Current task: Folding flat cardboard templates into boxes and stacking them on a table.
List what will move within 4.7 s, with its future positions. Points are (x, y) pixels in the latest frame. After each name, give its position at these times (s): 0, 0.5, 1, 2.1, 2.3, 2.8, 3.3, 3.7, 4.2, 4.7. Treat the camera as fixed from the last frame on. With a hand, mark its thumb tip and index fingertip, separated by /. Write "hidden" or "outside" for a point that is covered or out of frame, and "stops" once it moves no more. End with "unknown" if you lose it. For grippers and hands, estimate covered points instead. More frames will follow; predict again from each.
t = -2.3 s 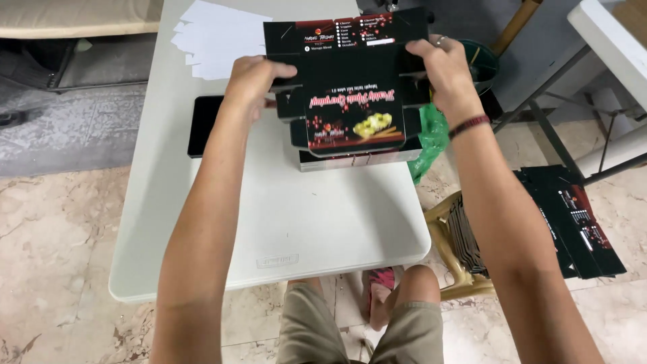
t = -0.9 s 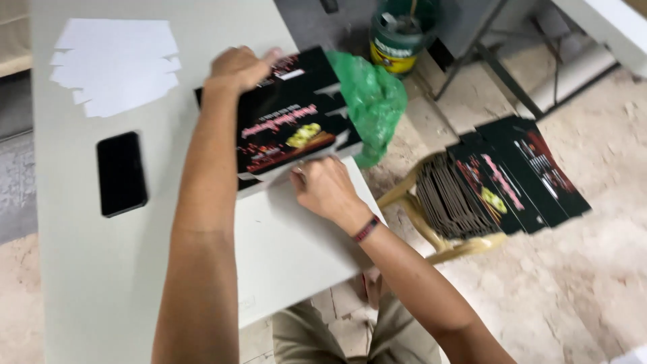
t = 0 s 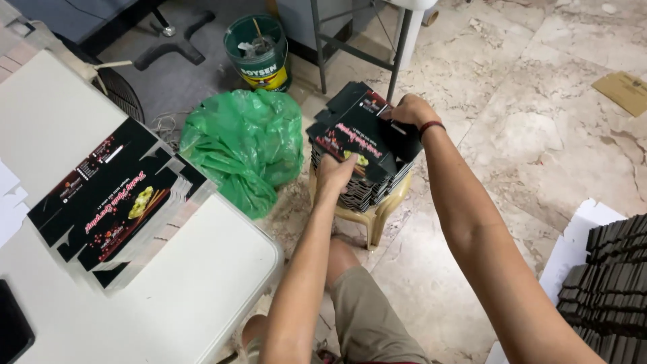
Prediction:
stack of black printed box templates: (364, 131) (366, 129) (366, 128) (236, 281) (204, 293) (116, 354) (126, 324) (107, 336) (110, 347) outside
left hand: (355, 156)/(336, 160) (361, 162)/(332, 161) (360, 165)/(331, 162) (177, 336)/(159, 285) (158, 357)/(125, 298) (114, 348)/(101, 297) outside/(23, 357) outside/(8, 362) outside/(50, 361) outside/(113, 363)
right hand: (382, 115)/(397, 117) (383, 118)/(399, 107) (383, 117)/(396, 103) (284, 250)/(290, 233) (251, 259)/(256, 243) (170, 291)/(127, 228) (184, 272)/(158, 230) (118, 297)/(100, 215) outside/(75, 308) outside

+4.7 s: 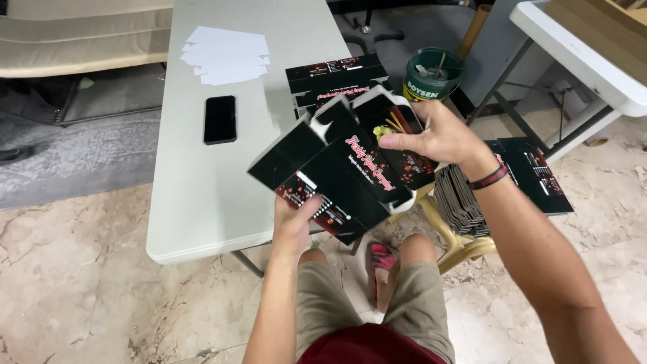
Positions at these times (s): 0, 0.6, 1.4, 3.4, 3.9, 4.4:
stack of black printed box templates: (344, 167) (378, 218) (356, 140) hidden hidden (305, 157)
left hand: (320, 202)/(301, 172) (365, 213)/(346, 216) (267, 183)/(211, 173) unknown
right hand: (371, 142)/(382, 132) (412, 192)/(421, 174) (370, 138)/(385, 84) (497, 246)/(486, 261) (511, 237)/(512, 249) (573, 258)/(567, 255)

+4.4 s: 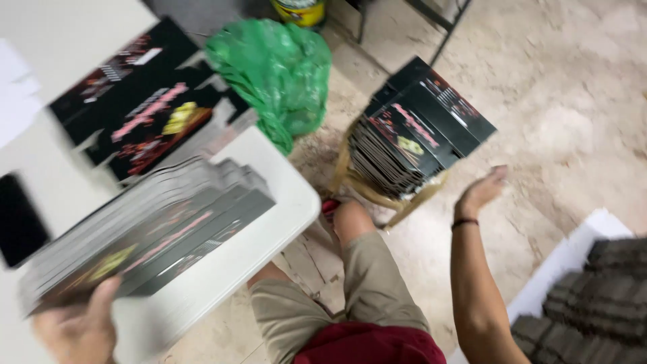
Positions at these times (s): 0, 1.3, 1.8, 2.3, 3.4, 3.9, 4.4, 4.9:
stack of black printed box templates: (152, 233) (118, 277) (141, 248) (148, 266) (292, 363) outside (277, 362) (274, 316)
left hand: (112, 277)/(91, 277) (96, 306)/(60, 270) (102, 287)/(35, 257) (114, 302)/(62, 273) (270, 360)/(265, 362) outside/(260, 353) (72, 160)/(43, 114) (122, 24)/(105, 44)

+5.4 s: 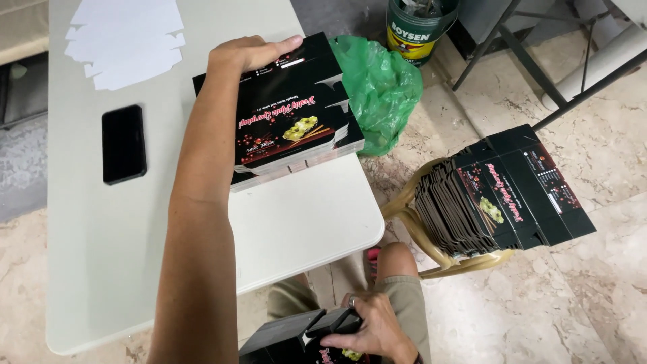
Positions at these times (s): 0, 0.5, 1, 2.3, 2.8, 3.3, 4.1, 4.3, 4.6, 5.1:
stack of black printed box templates: (303, 341) (304, 363) outside outside outside outside (302, 350) (299, 361) outside outside
left hand: (303, 38)/(272, 62) (287, 76)/(277, 76) outside/(243, 343) (279, 355)/(275, 344) (281, 357)/(294, 353) (284, 344)/(285, 341) (140, 147)/(63, 90) (151, 174)/(117, 148) (322, 337)/(311, 314) (283, 323)/(288, 324)
right hand: (323, 340)/(350, 320) (322, 344)/(350, 318) (325, 349)/(340, 325) (315, 334)/(346, 315) (325, 335)/(355, 312) (319, 337)/(350, 312) (323, 331)/(355, 303) (322, 335)/(353, 308) (312, 351)/(343, 322) outside/(328, 344)

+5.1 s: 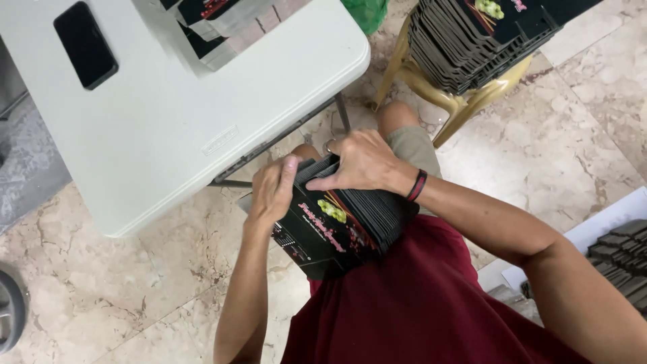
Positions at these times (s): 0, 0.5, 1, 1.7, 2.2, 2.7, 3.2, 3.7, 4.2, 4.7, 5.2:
left hand: (291, 160)/(301, 171) (288, 156)/(287, 184) (262, 166)/(282, 193) (252, 176)/(278, 200) (248, 175)/(272, 199) stops
right hand: (308, 190)/(338, 168) (309, 191)/(336, 170) (348, 188)/(337, 148) (381, 206)/(360, 188) (374, 212)/(353, 180) (377, 206)/(358, 178) (370, 191)/(351, 163) (370, 212)/(351, 182) (374, 205)/(354, 187) (370, 205)/(352, 180) (363, 218)/(347, 188)

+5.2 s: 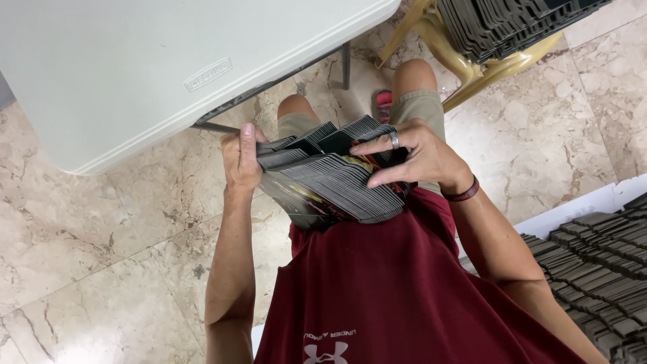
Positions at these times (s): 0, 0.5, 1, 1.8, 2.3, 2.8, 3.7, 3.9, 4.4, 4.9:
right hand: (368, 188)/(355, 153) (373, 180)/(359, 151) (369, 166)/(357, 139) (363, 184)/(350, 145) (361, 161)/(352, 140) (357, 184)/(344, 143) (358, 153)/(338, 147) (357, 193)/(340, 148) (354, 178)/(341, 147) (350, 190)/(336, 150)

